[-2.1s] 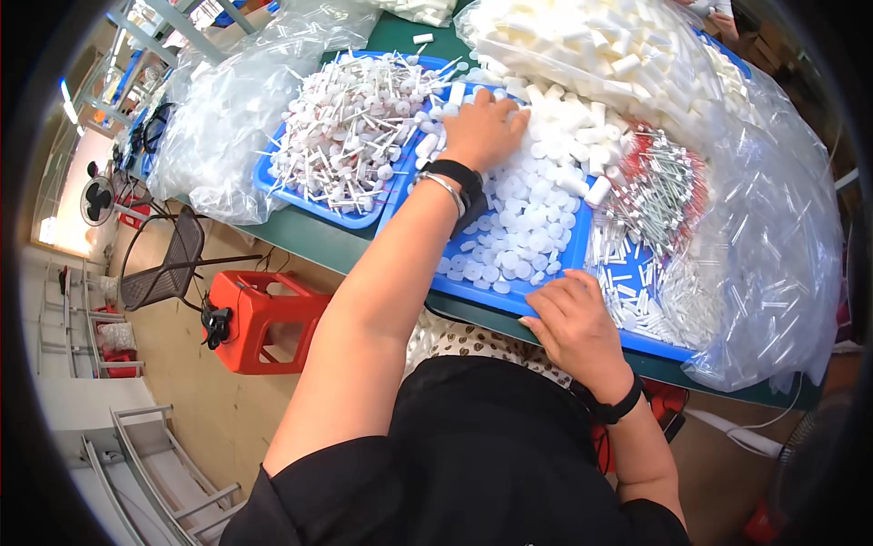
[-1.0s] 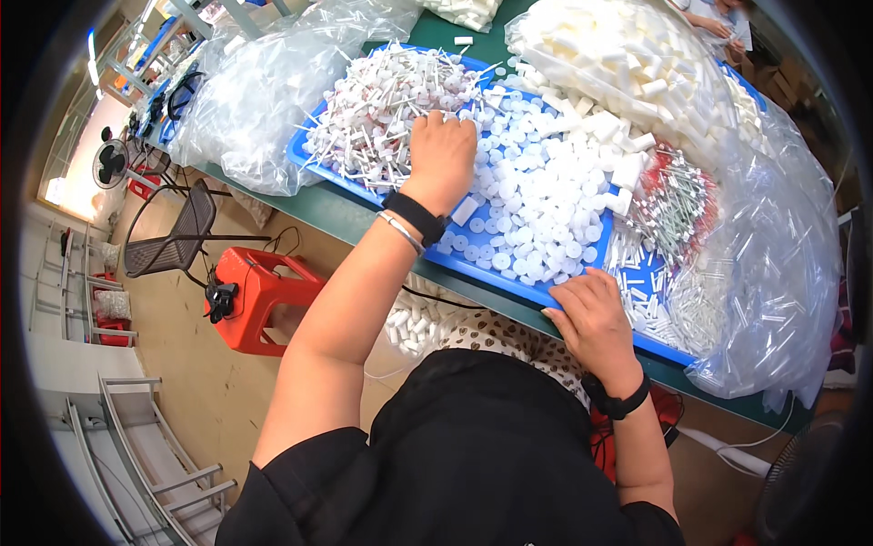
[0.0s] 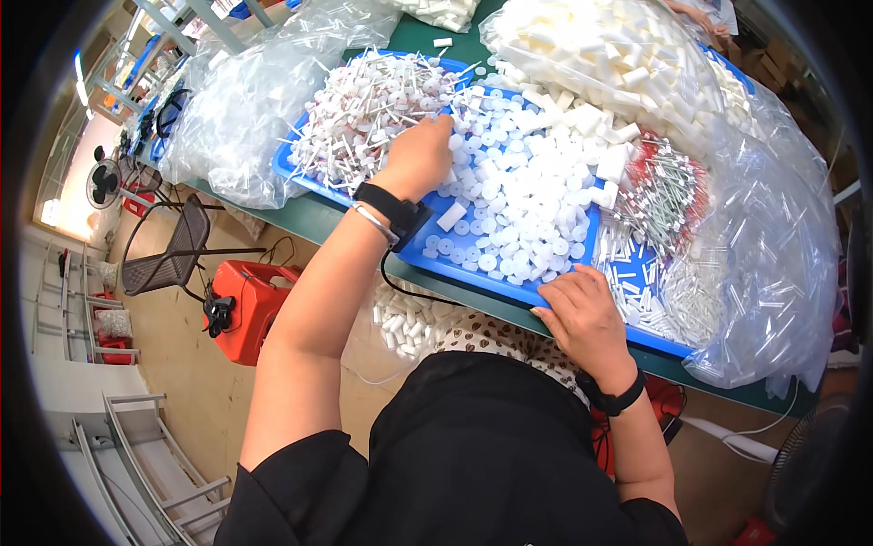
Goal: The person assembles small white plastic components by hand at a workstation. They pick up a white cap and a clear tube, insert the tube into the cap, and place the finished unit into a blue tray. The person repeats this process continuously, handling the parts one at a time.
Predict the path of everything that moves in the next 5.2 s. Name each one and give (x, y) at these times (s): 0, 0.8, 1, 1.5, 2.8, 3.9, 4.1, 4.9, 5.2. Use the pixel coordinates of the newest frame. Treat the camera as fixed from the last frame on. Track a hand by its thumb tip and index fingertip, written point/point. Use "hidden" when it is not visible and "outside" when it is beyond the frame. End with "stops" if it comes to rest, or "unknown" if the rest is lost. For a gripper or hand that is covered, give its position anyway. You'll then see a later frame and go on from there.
left hand: (443, 151)/(446, 128) (440, 180)/(449, 165) (440, 176)/(450, 168) (514, 89)/(500, 68) (440, 113)/(464, 95) (461, 97)/(471, 77) (460, 112)/(473, 102) (464, 103)/(479, 97) (462, 106)/(463, 106)

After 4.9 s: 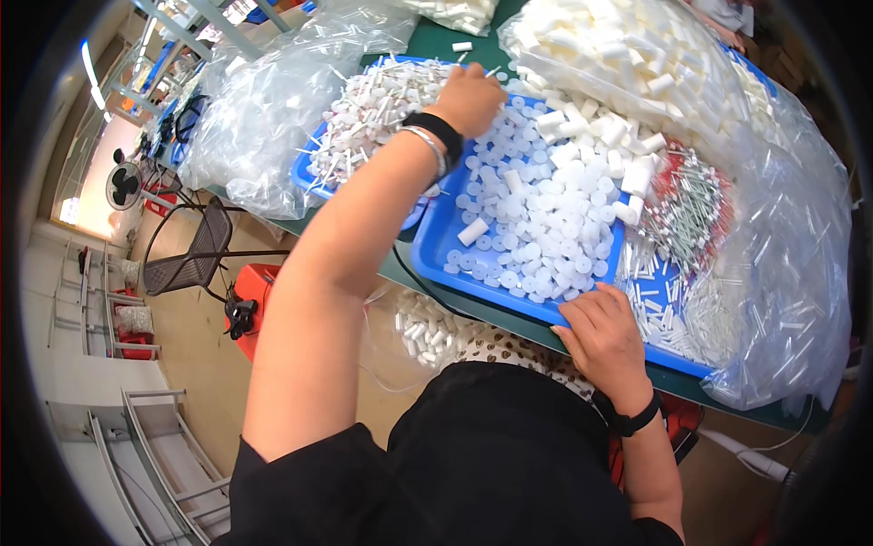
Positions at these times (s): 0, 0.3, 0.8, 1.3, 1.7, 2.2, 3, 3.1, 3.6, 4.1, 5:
white plastic cylinder: (472, 232) (472, 232) (472, 232) (481, 226) (539, 157) hidden hidden hidden hidden hidden hidden
bunch of red-wired metal pins: (686, 205) (686, 205) (686, 205) (686, 205) (686, 205) (686, 205) (674, 225) (672, 234) (682, 240) (674, 253) (675, 222)
left hand: (485, 111)/(500, 104) (483, 114)/(484, 114) (468, 103)/(463, 86) (478, 245)/(480, 219) (539, 174)/(539, 149) (569, 254)/(568, 200) (584, 276)/(587, 212) stops
right hand: (560, 329)/(568, 312) (559, 330)/(568, 312) (560, 329)/(568, 312) (559, 329)/(567, 312) (558, 330)/(565, 313) (658, 310)/(667, 277) (666, 195)/(679, 181) (665, 210)/(680, 190) (682, 172)/(688, 162) (656, 179)/(657, 191) (695, 265)/(689, 209)

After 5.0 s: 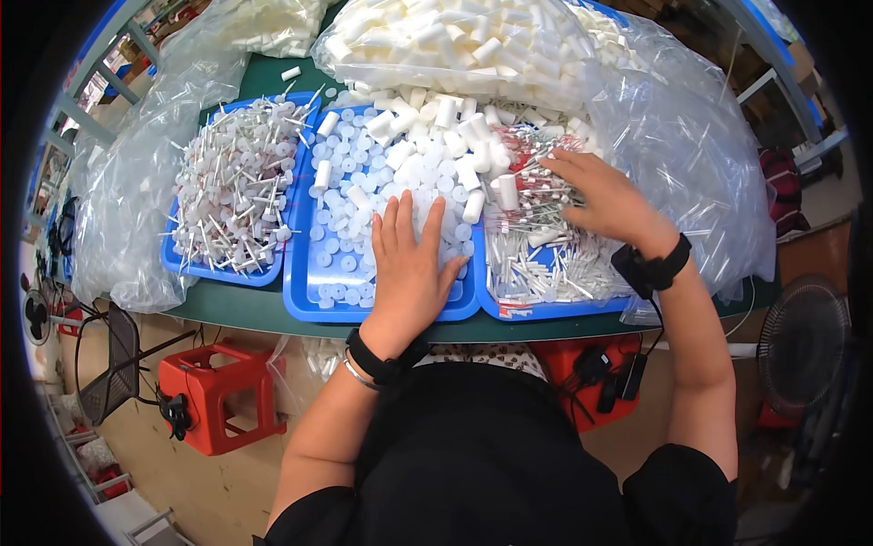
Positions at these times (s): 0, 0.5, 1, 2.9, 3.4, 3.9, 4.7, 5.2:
round translucent white cap: hidden hidden hidden hidden hidden (464, 256) (468, 271) (494, 283)
thin white-headed pin: hidden hidden hidden hidden hidden (519, 258) (510, 288) (507, 287)
right hand: (571, 211)/(548, 161) (573, 205)/(565, 155) (559, 224)/(565, 217) (580, 201)/(578, 186) (581, 209)/(582, 195) (529, 273)/(526, 259) (521, 297)/(523, 293) (515, 298)/(518, 295)

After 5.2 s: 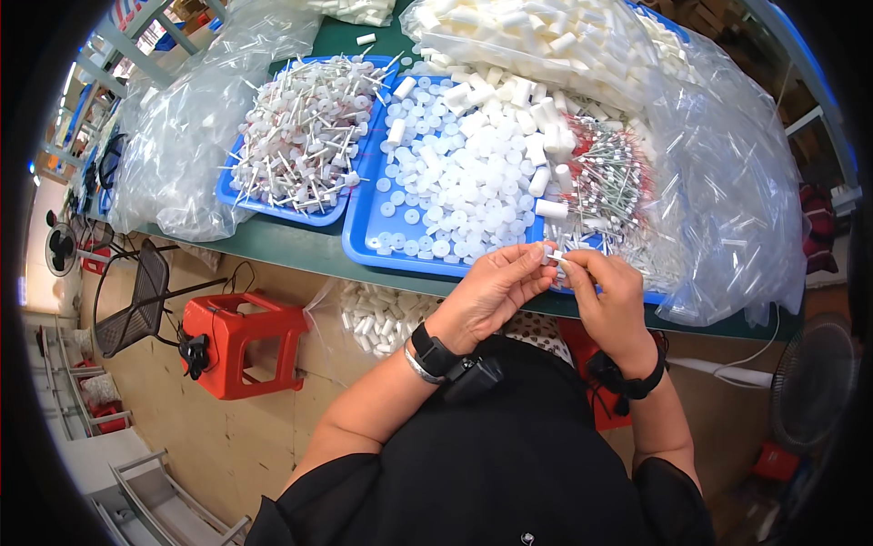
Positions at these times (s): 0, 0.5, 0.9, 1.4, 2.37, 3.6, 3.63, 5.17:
small blue tray of assembled parts: (306, 136) (306, 136) (306, 136) (307, 128) (329, 71) (342, 60) stops
round translucent white cap: (548, 254) (547, 260) (548, 253) (526, 261) (523, 271) (527, 271) (527, 271) (524, 278)
thin white-headed pin: (561, 258) (553, 266) (559, 260) (539, 266) (538, 277) (540, 276) (540, 276) (539, 284)
left hand: (535, 248)/(552, 248) (535, 249)/(549, 251) (319, 219)/(313, 210) (295, 191)/(291, 193) (320, 115)/(320, 118) (293, 116)/(283, 116) (299, 118)/(290, 118) (275, 84)/(273, 85)
right hand: (567, 269)/(570, 267) (556, 267)/(557, 261) (557, 266)/(555, 262) (533, 272)/(534, 270) (533, 281)/(535, 277) (538, 280)/(539, 277) (537, 280)/(538, 277) (543, 312)/(544, 300)

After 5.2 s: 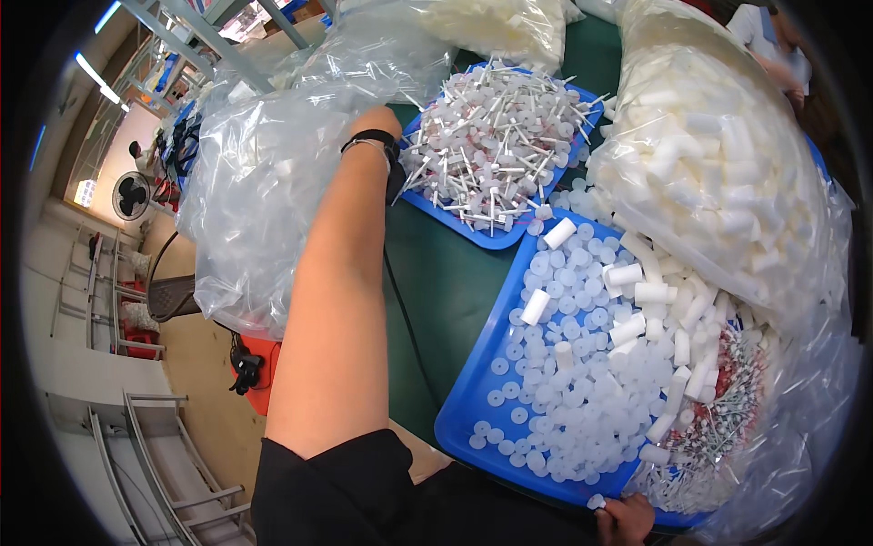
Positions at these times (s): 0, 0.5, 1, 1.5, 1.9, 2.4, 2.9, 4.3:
round translucent white cap: (596, 502) (590, 501) (594, 495) (615, 463) (562, 413) (476, 329) stops
thin white-headed pin: (606, 509) (600, 508) (603, 501) (624, 470) (566, 421) (473, 337) stops
assembled cap with white stem: (413, 102) (412, 98) (464, 147) hidden hidden hidden hidden hidden
left hand: (389, 124)/(387, 124) (399, 93)/(398, 88) (482, 152)/(478, 137) (575, 492)/(593, 460) (531, 434)/(545, 407) (447, 291)/(426, 263) (602, 444)/(612, 430) (620, 460)/(639, 443)
right hand: (597, 510)/(604, 503) (598, 504)/(603, 497) (601, 493)/(606, 493) (616, 488)/(621, 477) (598, 492)/(612, 478) (683, 476)/(688, 464) (686, 423)/(695, 422) (660, 492)/(666, 493)

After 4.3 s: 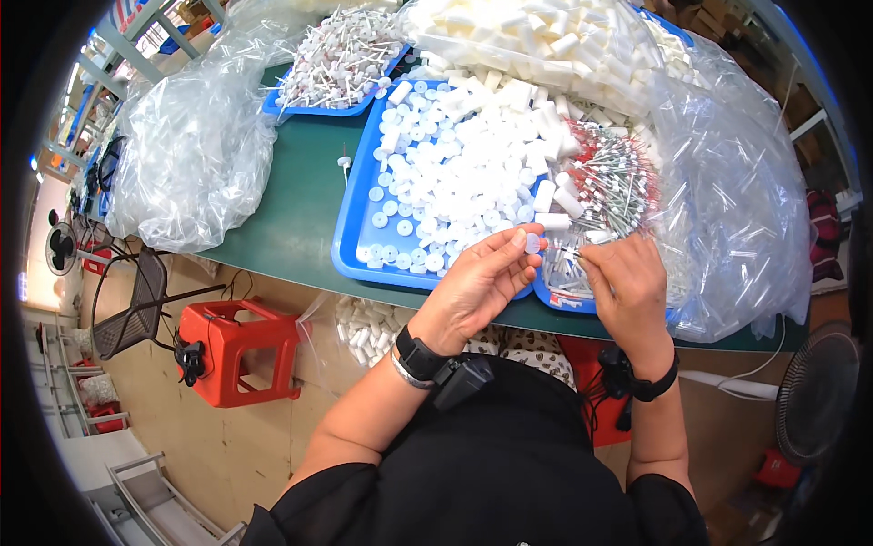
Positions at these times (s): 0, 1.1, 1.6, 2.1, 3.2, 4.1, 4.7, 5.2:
round translucent white cap: (532, 243) (530, 247) (545, 258) (522, 237) (524, 251) (518, 252) (530, 255) (538, 256)
thin white-headed pin: (577, 253) (572, 262) (557, 264) (544, 250) (550, 265) (545, 268) (558, 269) (567, 270)
left hand: (518, 235)/(536, 227) (522, 240)/(536, 234) (532, 254)/(548, 248) (508, 238)/(523, 233) (517, 245)/(528, 242) (512, 246)/(524, 243) (524, 249)/(536, 246) (531, 252)/(542, 247)
right hand: (586, 261)/(590, 255) (584, 273)/(586, 262) (563, 272)/(562, 272) (588, 257)/(576, 258) (641, 295)/(639, 274) (675, 264)/(678, 243) (622, 285)/(624, 282) (599, 290)/(602, 283)

